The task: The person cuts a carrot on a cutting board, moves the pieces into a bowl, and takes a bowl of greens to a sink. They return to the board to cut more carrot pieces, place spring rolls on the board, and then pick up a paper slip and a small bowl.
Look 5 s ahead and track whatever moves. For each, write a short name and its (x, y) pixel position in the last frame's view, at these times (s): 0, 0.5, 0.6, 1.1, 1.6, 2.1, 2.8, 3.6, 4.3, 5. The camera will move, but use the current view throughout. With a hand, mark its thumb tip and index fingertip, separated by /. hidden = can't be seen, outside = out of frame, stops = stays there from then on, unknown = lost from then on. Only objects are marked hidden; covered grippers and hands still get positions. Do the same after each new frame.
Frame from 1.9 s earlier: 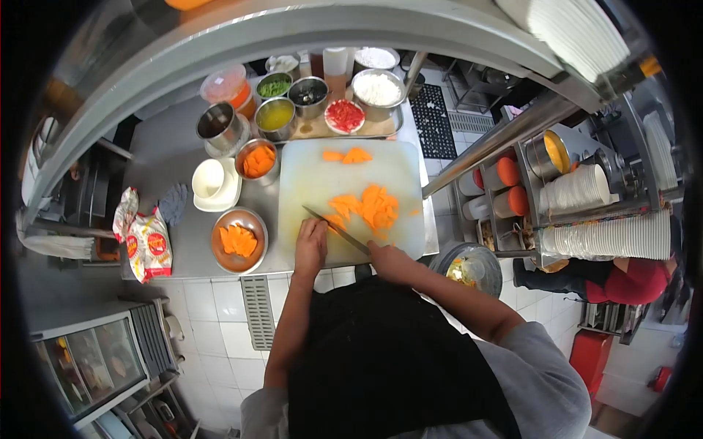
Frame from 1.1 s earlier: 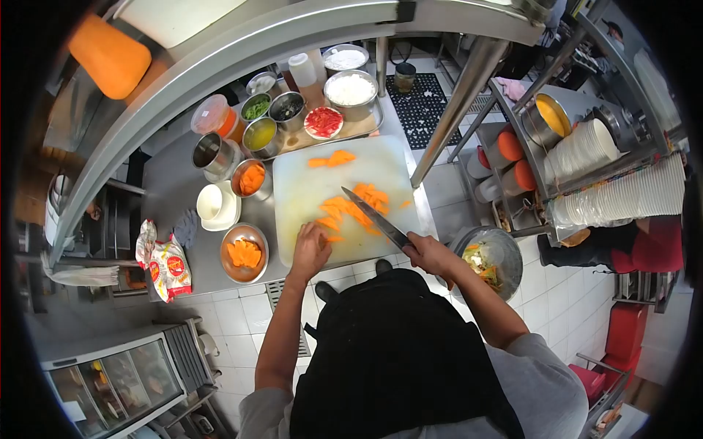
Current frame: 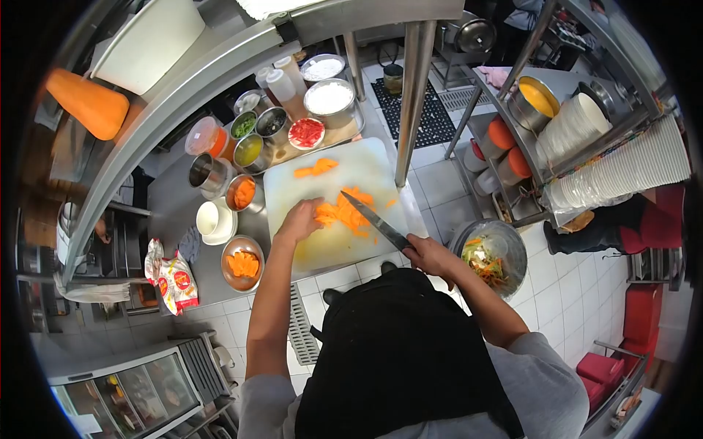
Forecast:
chef's knife: (380, 225) (384, 226) (381, 222) (375, 222) (361, 234) (361, 236) (336, 234) (339, 244) (354, 233) (347, 246)
handful of carrot sticks: (324, 213) (323, 219) (324, 221) (282, 233) (262, 247) (243, 261) stops
carrot piece: (304, 172) (304, 172) (304, 172) (304, 172) (304, 172) (301, 179) (309, 231) (314, 234) (315, 233) (309, 236)
left hand: (320, 224)/(323, 199) (321, 226)/(319, 212) (322, 225)/(322, 212) (286, 239)/(280, 232) (252, 212)/(246, 202) (299, 186)/(297, 174) (307, 239)/(306, 228) (308, 233)/(309, 228) (309, 236)/(309, 228) (313, 237)/(310, 228)
right hand: (405, 248)/(413, 247) (409, 250)/(416, 250) (407, 248)/(414, 249) (400, 247)/(408, 249) (389, 256)/(396, 253) (387, 257)/(394, 255) (364, 259)/(366, 249) (374, 269)/(374, 258) (383, 262)/(384, 251) (378, 273)/(372, 251)

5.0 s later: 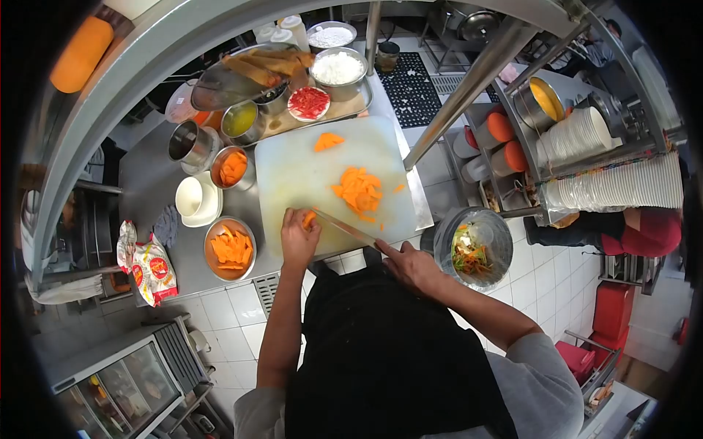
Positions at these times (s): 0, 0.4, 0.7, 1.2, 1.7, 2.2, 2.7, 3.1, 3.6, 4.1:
chef's knife: (354, 232) (352, 233) (353, 239) (354, 243) (359, 236) (354, 233) (384, 219) (397, 216) (434, 222) (366, 225)
carrot piece: (309, 218) (308, 220) (310, 228) (312, 234) (312, 232) (310, 230) (302, 225) (300, 227) (298, 229) (299, 220)
left hand: (313, 221)/(310, 210) (314, 220)/(310, 213) (315, 228)/(310, 221) (319, 234)/(314, 226) (314, 237)/(308, 229) (312, 235)/(306, 226) (308, 224)/(294, 208) (337, 227)/(323, 200) (346, 203)/(330, 178) (304, 219)/(296, 207)
right hand: (386, 261)/(380, 238) (386, 263)/(379, 239) (388, 268)/(381, 243) (391, 273)/(383, 246) (393, 260)/(384, 248) (391, 262)/(384, 244) (414, 244)/(406, 231) (431, 250)/(430, 220) (465, 260)/(465, 237) (403, 243)/(395, 238)

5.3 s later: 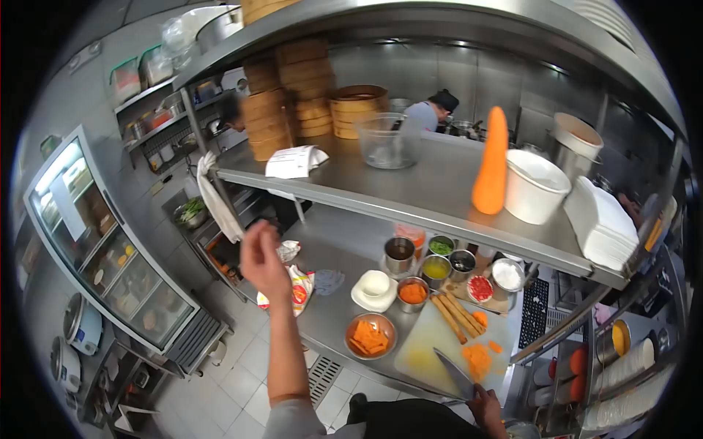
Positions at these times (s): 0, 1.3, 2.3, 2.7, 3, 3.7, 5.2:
chef's knife: (458, 378) (451, 353) (446, 362) (454, 385) (453, 386) (465, 389) (463, 380)
fried spring rolls: (457, 315) (457, 315) (457, 315) (457, 315) (464, 321) (460, 331) (409, 323)
small white bowl: (375, 285) (375, 285) (375, 285) (375, 285) (375, 285) (375, 285) (296, 185)
left hand: (270, 232)/(270, 224) (282, 201)/(282, 201) (268, 196)/(280, 191) (381, 296)/(388, 282) (448, 321)/(468, 306) (443, 335)/(456, 318) (246, 189)/(261, 170)
right hand: (466, 404)/(474, 385) (460, 383)/(469, 369) (455, 386)/(457, 386) (458, 412)/(456, 411) (450, 415)/(450, 414) (465, 419)/(464, 418) (461, 409)/(459, 408)

